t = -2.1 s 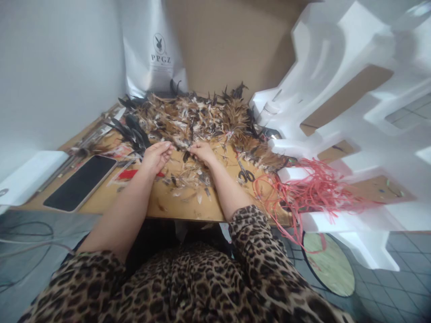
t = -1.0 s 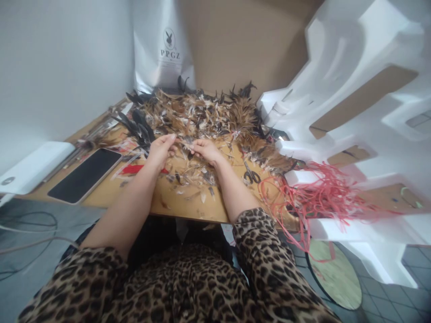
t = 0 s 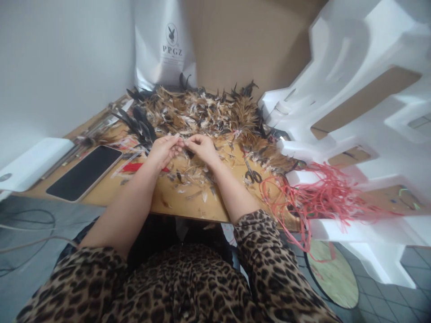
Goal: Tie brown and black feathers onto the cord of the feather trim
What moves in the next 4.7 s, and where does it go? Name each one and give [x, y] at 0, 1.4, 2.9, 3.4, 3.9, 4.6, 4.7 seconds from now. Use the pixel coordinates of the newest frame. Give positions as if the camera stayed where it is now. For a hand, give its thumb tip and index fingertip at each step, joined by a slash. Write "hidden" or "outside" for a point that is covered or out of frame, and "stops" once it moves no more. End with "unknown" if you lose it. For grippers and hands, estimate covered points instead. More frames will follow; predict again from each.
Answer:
left hand: [180, 136]/[182, 141] [187, 146]/[185, 146] [185, 144]/[184, 143] [185, 144]/[184, 142] [185, 143]/[185, 142] [190, 148]/[188, 149] [189, 147]/[187, 149]
right hand: [184, 143]/[186, 145] [185, 138]/[187, 143] [189, 139]/[189, 139] [189, 137]/[192, 137] [189, 138]/[192, 137] [194, 134]/[197, 134] [195, 134]/[198, 134]

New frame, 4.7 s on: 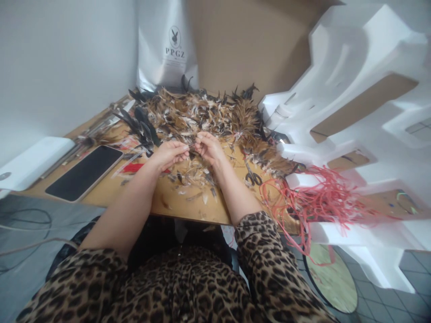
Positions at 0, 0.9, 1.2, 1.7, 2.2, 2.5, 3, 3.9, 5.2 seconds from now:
small bunch of brown feathers: [189, 143] [164, 131] [178, 137] [177, 137] [181, 140] [167, 129] [173, 132] [185, 138] [182, 135]
left hand: [191, 148]/[188, 150] [172, 133]/[166, 138] [178, 136]/[174, 139] [176, 134]/[172, 139] [181, 138]/[181, 141] [170, 130]/[170, 135] [176, 135]/[174, 138] [187, 145]/[186, 145] [183, 144]/[182, 143]
right hand: [196, 135]/[199, 135] [199, 136]/[203, 136] [187, 146]/[186, 140] [192, 141]/[190, 144] [192, 154]/[194, 155] [204, 169]/[208, 171] [202, 142]/[196, 141] [186, 139]/[186, 140] [192, 137]/[193, 138]

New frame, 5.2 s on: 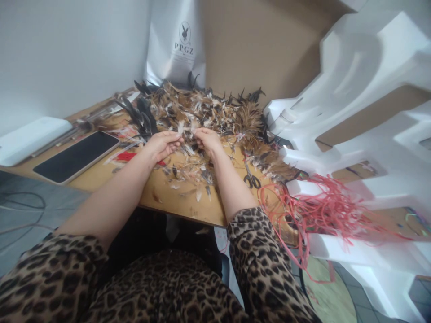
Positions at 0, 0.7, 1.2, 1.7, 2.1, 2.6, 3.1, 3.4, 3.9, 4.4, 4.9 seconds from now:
small bunch of brown feathers: [182, 128] [182, 126] [184, 127] [183, 128] [175, 123] [176, 125] [181, 126] [180, 125] [178, 125] [181, 127] [183, 127]

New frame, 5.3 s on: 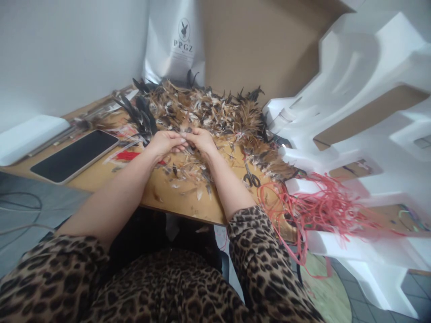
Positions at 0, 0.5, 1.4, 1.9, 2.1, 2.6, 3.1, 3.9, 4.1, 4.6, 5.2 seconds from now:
small bunch of brown feathers: [184, 127] [174, 122] [180, 124] [182, 123] [182, 122] [182, 123] [176, 121] [180, 125] [180, 125] [174, 121] [179, 125]
left hand: [187, 141]/[186, 141] [179, 133]/[177, 134] [180, 136]/[182, 135] [182, 137]/[181, 136] [183, 137]/[183, 136] [182, 134]/[181, 135] [177, 132]/[177, 132] [182, 137]/[183, 136] [182, 137]/[183, 136] [178, 133]/[177, 133] [180, 136]/[180, 135]
right hand: [180, 131]/[188, 137] [193, 150]/[193, 150] [184, 131]/[186, 132] [183, 130]/[185, 133] [183, 130]/[187, 133] [186, 133]/[186, 136] [191, 150]/[189, 150] [183, 130]/[184, 131] [182, 130]/[183, 132] [188, 151]/[188, 151] [187, 132]/[187, 133]

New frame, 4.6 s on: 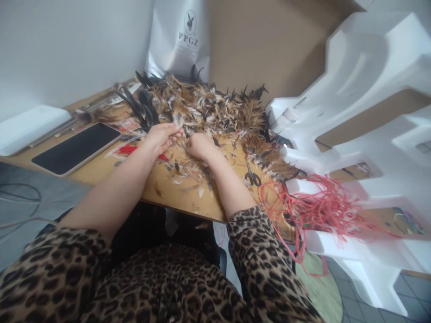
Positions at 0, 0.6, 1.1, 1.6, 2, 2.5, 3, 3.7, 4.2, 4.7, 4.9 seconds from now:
small bunch of brown feathers: [178, 117] [182, 121] [184, 119] [185, 121] [182, 120] [185, 119] [185, 119] [186, 121] [187, 120] [181, 119] [182, 120]
left hand: [181, 129]/[181, 128] [184, 132]/[183, 131] [183, 132]/[184, 130] [186, 133]/[185, 132] [185, 132]/[182, 130] [183, 131]/[184, 129] [185, 132]/[184, 130] [188, 134]/[188, 133] [190, 135]/[189, 135] [185, 131]/[184, 130] [185, 133]/[184, 130]
right hand: [190, 147]/[191, 148] [190, 129]/[191, 129] [186, 127]/[188, 129] [190, 125]/[191, 127] [198, 118]/[200, 122] [188, 123]/[190, 126] [186, 123]/[188, 127] [185, 125]/[188, 128] [185, 126]/[190, 132] [184, 137]/[184, 130] [184, 135]/[185, 134]

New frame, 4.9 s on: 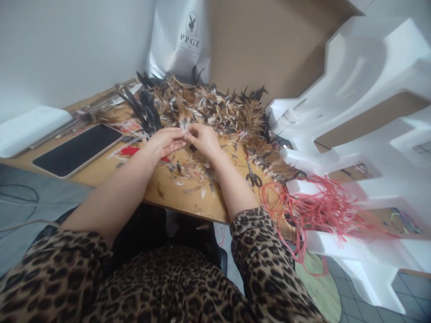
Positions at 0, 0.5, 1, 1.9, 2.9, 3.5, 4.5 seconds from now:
small bunch of brown feathers: [184, 121] [174, 114] [178, 116] [187, 120] [190, 123] [181, 120] [185, 121]
left hand: [187, 134]/[186, 132] [180, 125]/[179, 124] [183, 128]/[181, 129] [189, 135]/[190, 134] [193, 138]/[192, 139] [185, 131]/[184, 133] [189, 135]/[186, 135]
right hand: [185, 136]/[187, 135] [211, 130]/[210, 132] [208, 141]/[210, 143] [190, 125]/[193, 131] [189, 129]/[194, 135] [197, 149]/[198, 150] [196, 129]/[199, 131]

